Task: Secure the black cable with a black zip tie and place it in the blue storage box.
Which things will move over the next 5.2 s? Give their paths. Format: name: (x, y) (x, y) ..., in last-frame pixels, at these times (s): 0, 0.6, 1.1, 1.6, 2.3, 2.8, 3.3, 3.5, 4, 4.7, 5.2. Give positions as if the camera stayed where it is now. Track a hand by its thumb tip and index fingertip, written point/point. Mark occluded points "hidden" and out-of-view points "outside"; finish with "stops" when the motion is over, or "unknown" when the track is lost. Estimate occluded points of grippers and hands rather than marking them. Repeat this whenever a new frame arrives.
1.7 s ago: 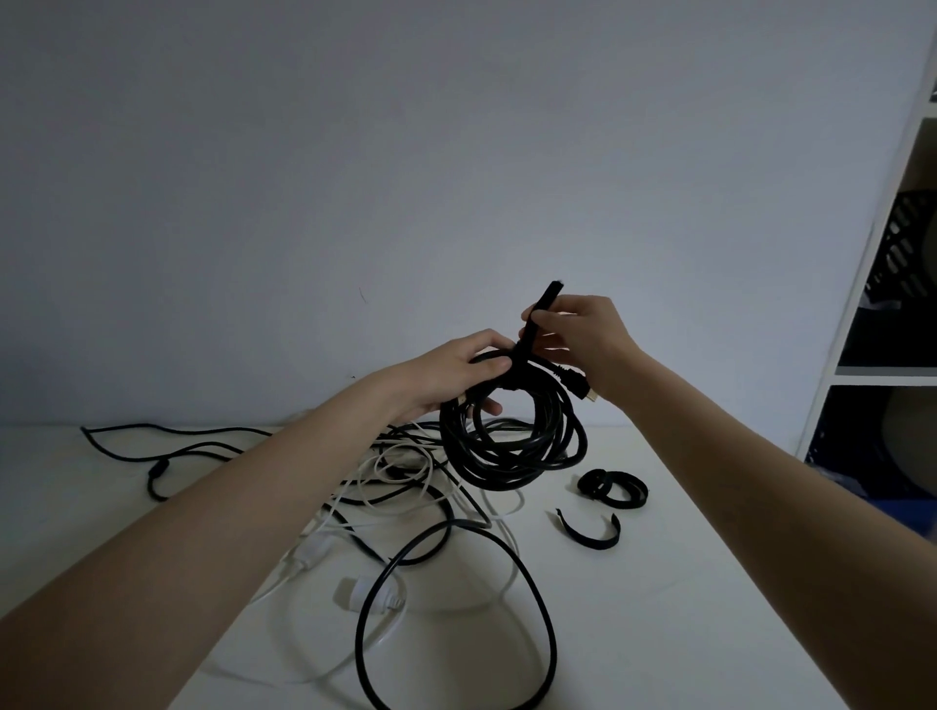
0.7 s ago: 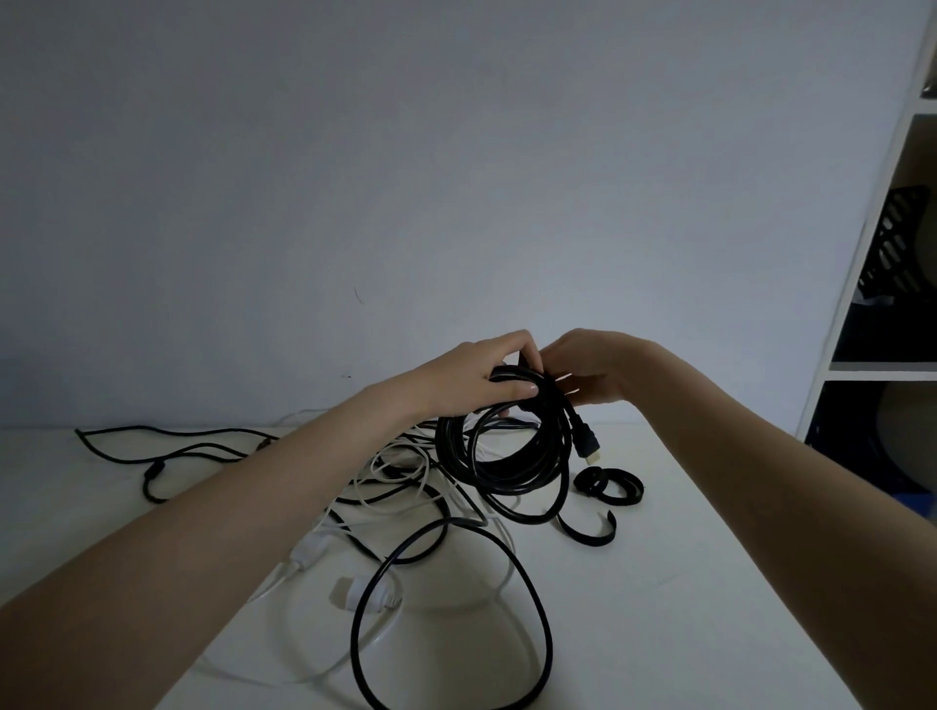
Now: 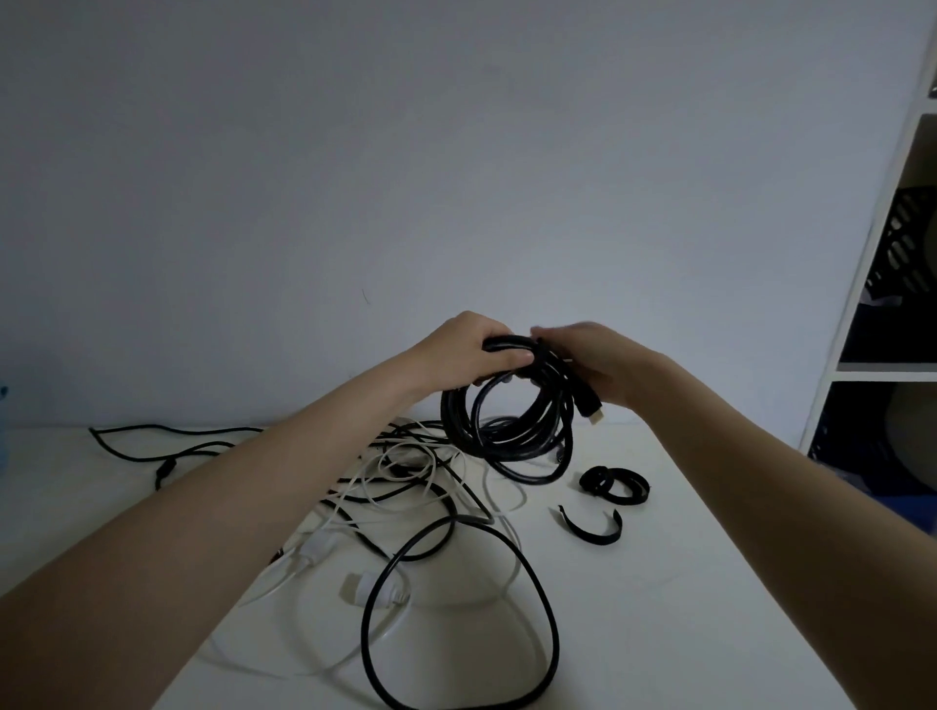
coiled black HDMI cable: (511, 410) (510, 413) (484, 404) (480, 403) (477, 424) (446, 377) (369, 405) (360, 381) (253, 392) (227, 367) outside
black strap tie: (539, 359) (506, 365) (496, 356) (482, 340) (486, 360) (466, 322) (381, 348) (358, 327) (270, 342) (248, 331) outside
left hand: (530, 353)/(521, 370) (506, 340)/(512, 358) (490, 339)/(488, 365) (490, 333)/(488, 350) (495, 366)/(502, 370) (459, 318)/(466, 315) (400, 385)/(399, 372) (383, 352)/(388, 348) (282, 361)/(278, 361) (257, 324)/(276, 338) outside
right hand: (526, 335)/(516, 361) (510, 374)/(495, 345) (487, 381)/(487, 354) (489, 328)/(488, 338) (471, 340)/(474, 364) (463, 357)/(460, 353) (401, 370)/(399, 356) (396, 346)/(405, 319) (337, 361)/(340, 356) (334, 343)/(338, 330) (20, 354)/(92, 348)

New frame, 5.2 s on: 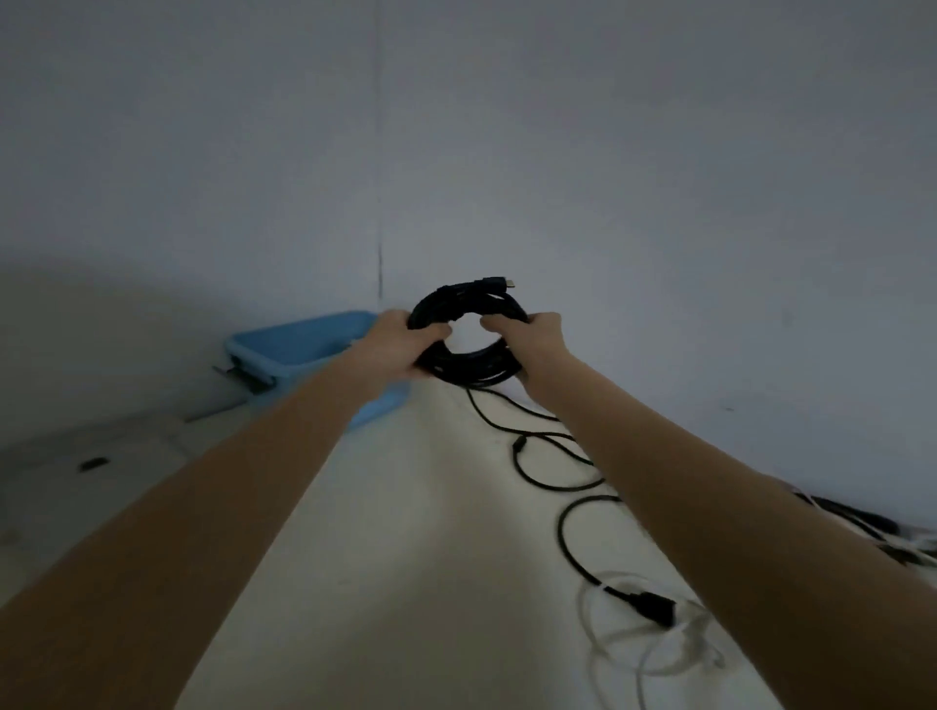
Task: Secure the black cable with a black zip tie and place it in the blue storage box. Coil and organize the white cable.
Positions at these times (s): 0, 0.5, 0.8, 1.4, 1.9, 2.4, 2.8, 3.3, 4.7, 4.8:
coiled black HDMI cable: (468, 337) (314, 317) (325, 335) (390, 378) stops
black strap tie: (439, 303) (291, 298) hidden hidden hidden hidden hidden hidden hidden hidden
white cable with plug: (694, 632) (694, 632) (694, 632) (694, 632) (694, 632) (698, 621) (687, 615) (734, 558) outside outside
left hand: (450, 328)/(446, 335) (313, 323)/(286, 316) (305, 338)/(293, 336) (721, 461)/(721, 469) outside (717, 646)/(712, 596) (699, 593)/(681, 589) (758, 539)/(747, 539) outside outside
right hand: (476, 320)/(510, 323) (333, 315)/(337, 314) (337, 343)/(343, 352) (759, 442)/(764, 454) outside outside (774, 661)/(813, 666) (759, 538)/(760, 553) outside outside

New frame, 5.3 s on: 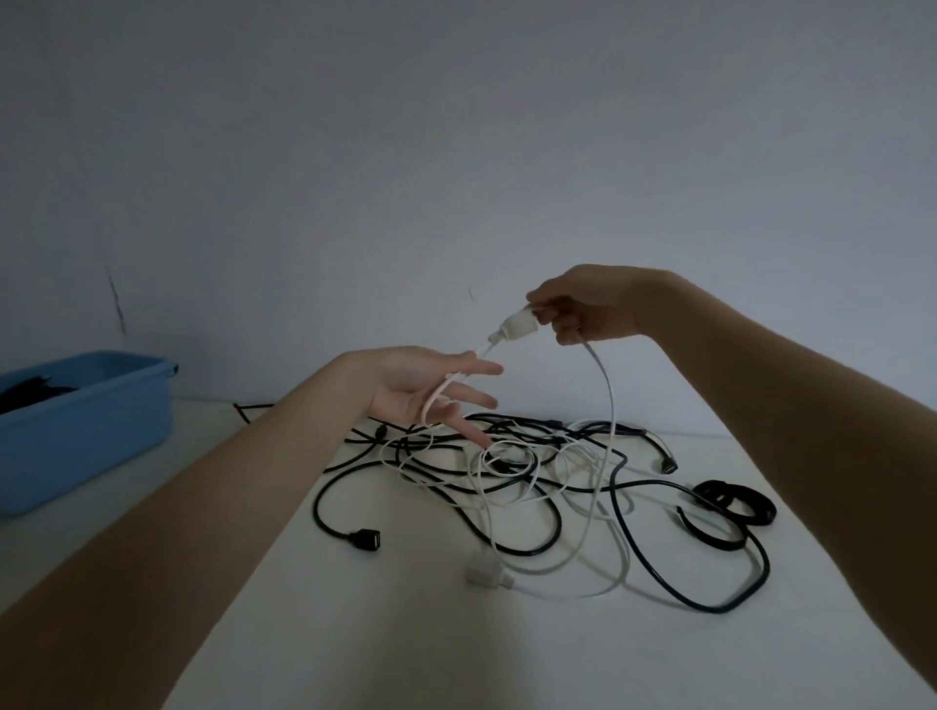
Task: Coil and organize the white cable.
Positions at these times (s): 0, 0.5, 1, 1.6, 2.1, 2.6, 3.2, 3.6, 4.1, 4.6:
white cable with plug: (498, 337) (461, 336) (457, 371) (488, 375) (425, 363) (454, 358) (455, 331) (484, 330) (440, 379) (436, 317)
left hand: (484, 358)/(506, 377) (451, 366)/(474, 390) (442, 312)/(463, 304) (496, 362)/(501, 389) (434, 352)/(451, 376) (448, 323)/(466, 321) (442, 276)/(448, 278) (502, 285)/(536, 287) (458, 357)/(465, 367) (413, 260)/(432, 254)
right hand: (526, 300)/(527, 315) (507, 285)/(501, 315) (475, 417)/(479, 448) (536, 327)/(586, 310) (543, 259)/(551, 284) (464, 319)/(464, 345) (468, 368)/(488, 394) (477, 412)/(537, 431) (538, 281)/(566, 276) (474, 393)/(506, 432)

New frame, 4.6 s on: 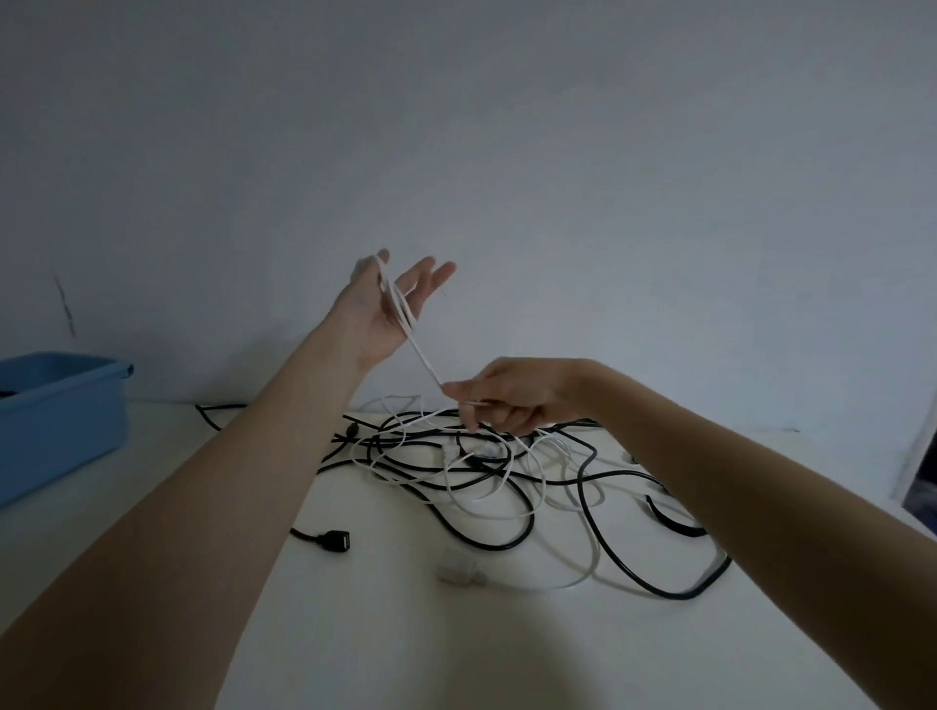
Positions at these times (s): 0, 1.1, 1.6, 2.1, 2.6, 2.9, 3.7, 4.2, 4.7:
white cable with plug: (400, 310) (394, 355) (457, 379) (435, 397) (365, 332) (428, 316) (546, 373) (575, 409) (575, 423)
rolled black strap tie: (682, 483) (682, 483) (682, 483) (682, 483) (682, 483) (682, 483) (682, 483) (682, 483) (662, 407)
left hand: (377, 253)/(398, 247) (387, 327)/(404, 330) (481, 342)/(513, 365) (464, 363)/(483, 382) (351, 303)/(351, 299) (436, 272)/(468, 274) (546, 342)/(570, 356) (585, 364)/(598, 381) (609, 406)/(608, 403)
right hand: (442, 388)/(473, 427) (455, 312)/(480, 340) (464, 404)/(498, 394) (491, 316)/(533, 314) (458, 281)/(482, 306) (438, 415)/(491, 441) (561, 347)/(559, 343) (682, 424)/(664, 432) (664, 423)/(662, 422)

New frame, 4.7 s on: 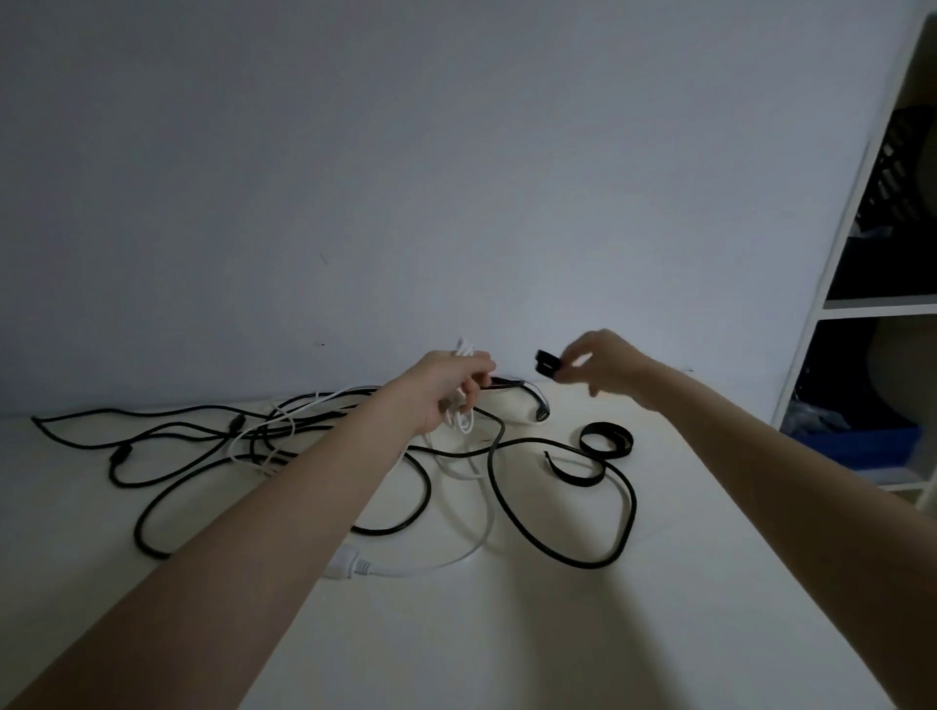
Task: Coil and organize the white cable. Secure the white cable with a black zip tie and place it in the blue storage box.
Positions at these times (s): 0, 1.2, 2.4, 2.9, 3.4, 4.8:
white cable with plug: (461, 389) (436, 403) (476, 411) (435, 396) (392, 383) (414, 399)
rolled black strap tie: (548, 363) (557, 391) (587, 433) stops
curved black strap tie: (575, 479) (575, 479) (497, 297) (453, 358) (406, 348) (456, 347)
left hand: (495, 368)/(492, 365) (473, 378)/(470, 388) (492, 345)/(501, 386) (448, 336)/(437, 363) (394, 325)/(391, 353) (443, 329)/(433, 374)
right hand: (553, 379)/(552, 378) (562, 391)/(568, 393) (518, 326)/(514, 328) (472, 380)/(471, 388) (423, 382)/(423, 382) (434, 373)/(428, 382)

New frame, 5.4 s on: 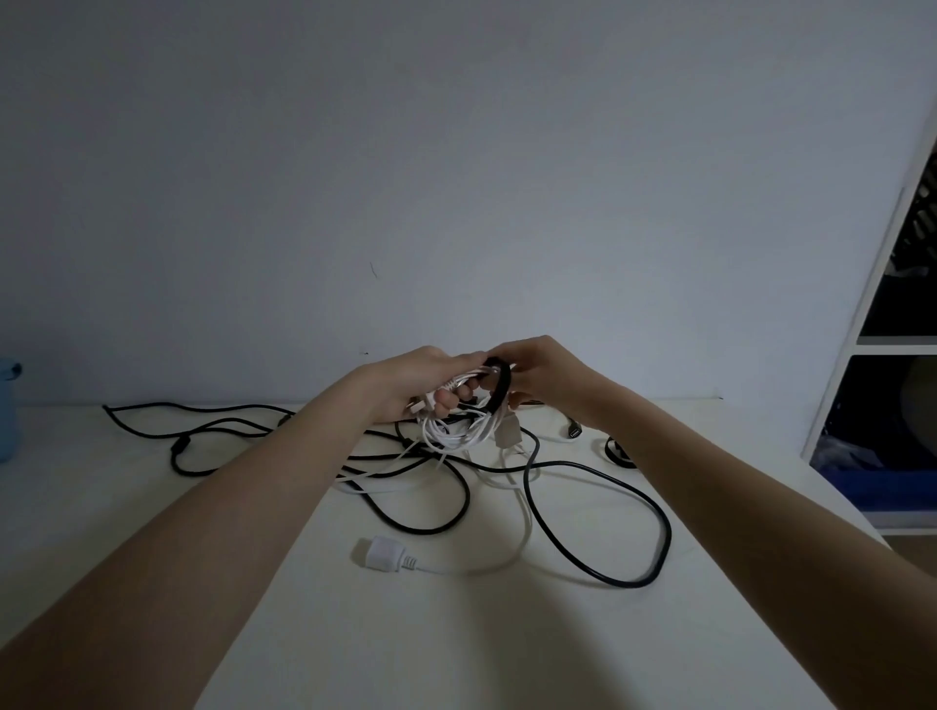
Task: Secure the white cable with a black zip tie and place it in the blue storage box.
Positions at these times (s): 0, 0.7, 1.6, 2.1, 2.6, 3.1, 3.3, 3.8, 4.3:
white cable with plug: (461, 410) (472, 412) (469, 412) (475, 406) (473, 403) (464, 400) (459, 399) (445, 398) (303, 381)
curved black strap tie: (501, 378) (490, 369) (472, 374) (490, 369) (494, 367) (478, 352) (468, 361) (462, 367) (316, 343)
left hand: (489, 353)/(478, 388) (485, 364)/(482, 367) (482, 351)/(470, 366) (485, 381)/(487, 367) (488, 375)/(490, 368) (470, 364)/(468, 362) (467, 361)/(463, 362) (460, 362)/(456, 360) (311, 360)/(306, 348)
right hand: (483, 382)/(473, 374) (502, 363)/(502, 365) (482, 375)/(489, 365) (495, 377)/(491, 370) (489, 367)/(489, 372) (481, 351)/(485, 351) (473, 344)/(472, 361) (461, 357)/(467, 356) (313, 355)/(323, 341)

